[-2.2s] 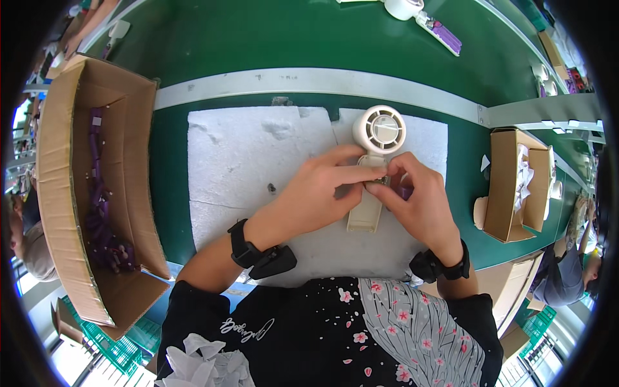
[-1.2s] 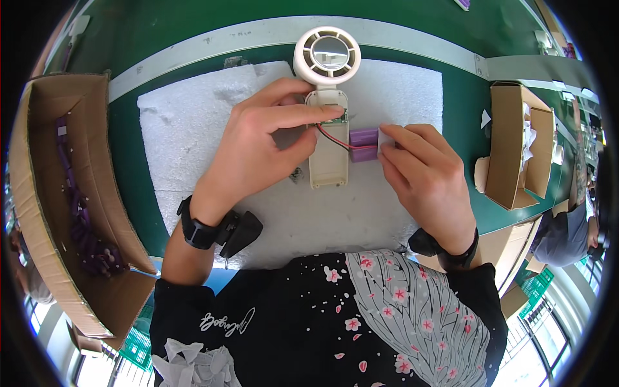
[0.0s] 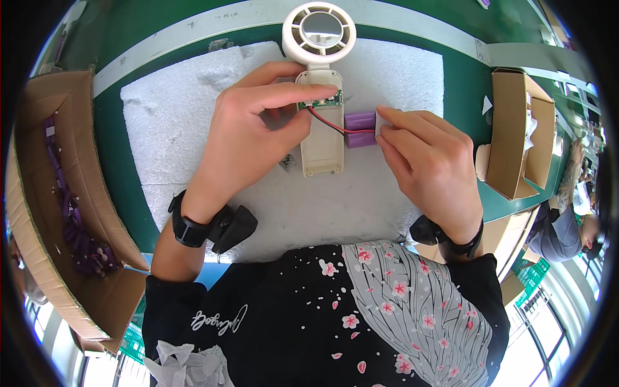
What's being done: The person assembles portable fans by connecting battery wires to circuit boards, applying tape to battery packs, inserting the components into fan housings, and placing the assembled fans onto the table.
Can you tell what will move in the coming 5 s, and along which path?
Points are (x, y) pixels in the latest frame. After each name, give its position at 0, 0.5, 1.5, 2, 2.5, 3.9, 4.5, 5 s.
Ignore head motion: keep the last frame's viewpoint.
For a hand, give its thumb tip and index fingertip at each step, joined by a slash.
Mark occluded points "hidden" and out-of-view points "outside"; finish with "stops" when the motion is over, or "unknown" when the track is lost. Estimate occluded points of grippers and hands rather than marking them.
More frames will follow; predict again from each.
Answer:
white handheld fan: (320, 87) (319, 86) (322, 85) (320, 88) (322, 89) (324, 85) (323, 84) outside
purple battery pack: (368, 129) (367, 128) (378, 116) (372, 165) (378, 165) (329, 145) (325, 142) (341, 20)
left hand: (299, 115)/(330, 89) (293, 115)/(328, 90) (295, 116)/(326, 89) (298, 113)/(329, 90) (299, 116)/(329, 91) (308, 121)/(335, 92) (307, 138)/(329, 90) (297, 97)/(304, 44)
right hand: (388, 139)/(391, 133) (390, 136)/(392, 131) (503, 111)/(515, 93) (381, 181)/(358, 137) (392, 213)/(359, 113) (337, 174)/(346, 153) (335, 169)/(325, 114) (347, 71)/(358, 18)

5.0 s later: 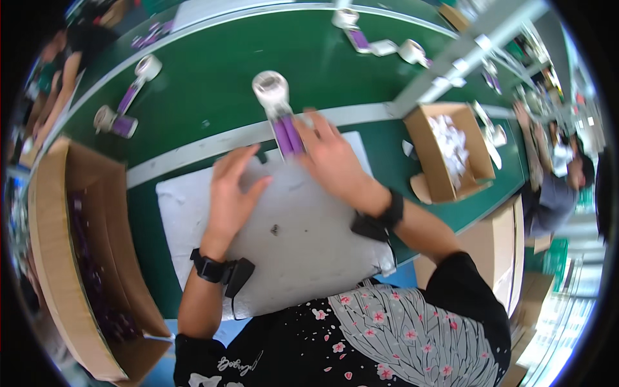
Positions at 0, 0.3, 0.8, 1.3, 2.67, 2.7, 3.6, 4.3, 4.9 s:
white handheld fan: (278, 111) (320, 70) stops
purple battery pack: (287, 135) (333, 79) stops
white handheld fan: hidden (490, 142) (490, 142) (483, 122) (373, 184) (370, 184) (287, 217) (296, 205) (279, 190)
white handheld fan: hidden (505, 130) (485, 124) (492, 138) (413, 177) (411, 179) (404, 162) stops
purple battery pack: hidden hidden hidden hidden hidden hidden (103, 260) (336, 175) (324, 213)
left hand: (273, 192)/(269, 156) (263, 201)/(260, 164) (220, 229)/(212, 199) (215, 232)/(198, 205) (166, 219)/(139, 200) (148, 224)/(121, 213) (83, 263)/(85, 256) (282, 188)/(281, 175) (287, 217)/(286, 205)
right hand: (299, 168)/(294, 132) (393, 139)/(399, 119) (481, 151)/(483, 135) (470, 130)/(472, 123) (392, 149)/(391, 122) (390, 149)/(389, 122) (301, 180)/(308, 181) (307, 198)/(317, 176) (305, 203)/(312, 196)

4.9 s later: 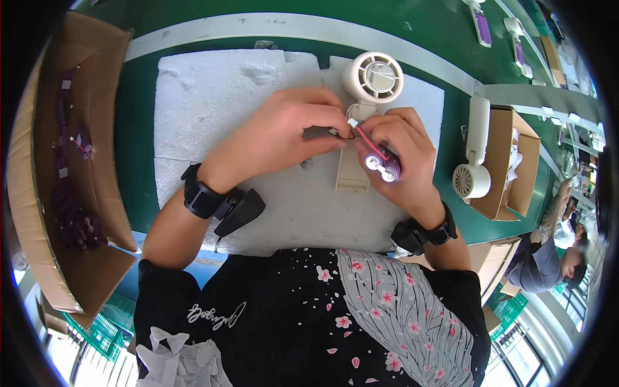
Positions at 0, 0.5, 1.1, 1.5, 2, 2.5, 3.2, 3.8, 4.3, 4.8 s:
purple battery pack: (383, 164) (375, 170) (370, 174) (399, 167) (403, 158) (398, 152) (393, 154) (390, 164) stops
left hand: (333, 145)/(341, 132) (336, 150)/(346, 132) (323, 150)/(348, 143) (334, 146)/(339, 136) (330, 148)/(334, 142) (340, 152)/(345, 143) (331, 150)/(342, 135) (331, 149)/(352, 122) (332, 151)/(344, 133) (332, 149)/(345, 120)
right hand: (363, 140)/(381, 139) (348, 151)/(364, 146) (353, 157)/(361, 150) (360, 154)/(378, 144) (371, 149)/(377, 133) (363, 158)/(366, 146) (359, 150)/(358, 136) stops

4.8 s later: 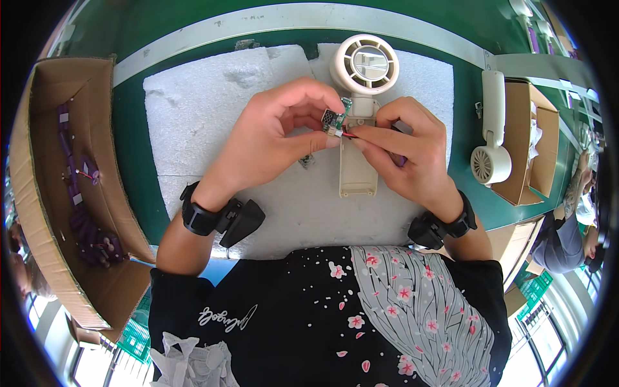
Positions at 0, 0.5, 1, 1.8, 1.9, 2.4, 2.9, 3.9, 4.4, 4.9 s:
purple battery pack: (399, 151) (397, 151) (395, 155) (396, 144) (397, 144) (394, 144) (408, 148) (411, 149) (410, 146) (411, 142)
left hand: (332, 144)/(341, 111) (331, 144)/(338, 118) (327, 139)/(356, 113) (330, 135)/(349, 111) (333, 135)/(351, 114) (336, 135)/(350, 115) (348, 143)/(361, 109) (347, 144)/(368, 110) (346, 141)/(364, 107) (348, 133)/(371, 121)
right hand: (367, 143)/(356, 131) (365, 144)/(356, 132) (363, 142)/(363, 128) (361, 136)/(366, 103) (361, 136)/(367, 103) (361, 135)/(365, 103) (367, 130)/(377, 116) (378, 135)/(377, 117) (376, 132)/(376, 115) (377, 129)/(391, 121)

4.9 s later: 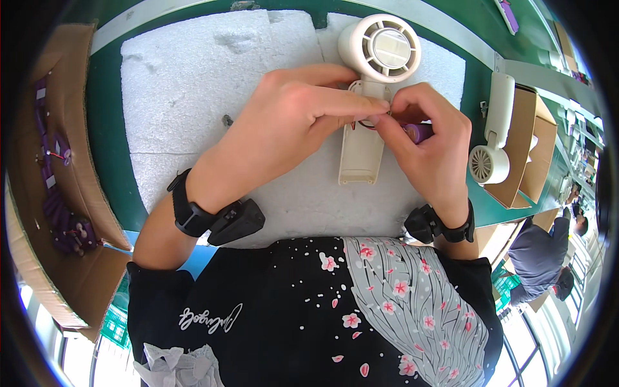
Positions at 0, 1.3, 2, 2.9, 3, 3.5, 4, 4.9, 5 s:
white handheld fan: (371, 97) (333, 90) (328, 85) (317, 72) (320, 71) (331, 63) (337, 59) (337, 80) (338, 81)
purple battery pack: (417, 133) (392, 121) (388, 119) (383, 119) (384, 119) (386, 115) (396, 110) (395, 165) (401, 177)
left hand: (351, 115)/(379, 104) (321, 107)/(358, 84) (318, 104)/(352, 83) (319, 101)/(350, 77) (320, 101)/(351, 76) (327, 96)/(361, 71) (328, 93)/(361, 69) (327, 110)/(360, 85) (331, 118)/(362, 90)
right hand: (381, 114)/(398, 107) (404, 143)/(408, 136) (401, 142)/(402, 135) (395, 130)/(402, 128) (397, 130)/(402, 127) (402, 127)/(409, 125) (500, 125)/(507, 114) (403, 202)/(376, 111) (411, 233)/(384, 120)

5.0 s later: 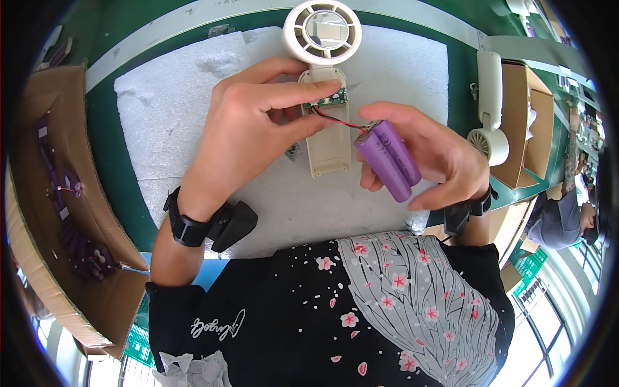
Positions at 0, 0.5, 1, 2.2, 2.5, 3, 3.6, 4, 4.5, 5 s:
white handheld fan: (324, 85) (325, 83) (327, 86) (330, 86) (330, 75) outside stops
purple battery pack: (389, 161) (364, 163) (333, 150) (332, 137) (331, 125) outside stops
white handheld fan: hidden hidden hidden hidden hidden hidden hidden outside (352, 118) (362, 122)
left hand: (312, 118)/(333, 86) (313, 115)/(335, 85) (308, 113)/(339, 85) (319, 133)/(341, 81) (319, 125)/(340, 73) (274, 49)/(262, 9) outside outside (324, 172)/(313, 157) (70, 165)/(76, 166)
right hand: (409, 214)/(359, 109) (376, 208)/(350, 122) (338, 180)/(330, 124) (336, 167)/(329, 111) (337, 157)/(327, 104) (370, 86)/(369, 49) (359, 91)/(361, 70) (361, 90)/(361, 72) (363, 93)/(377, 36) (364, 100)/(380, 42)

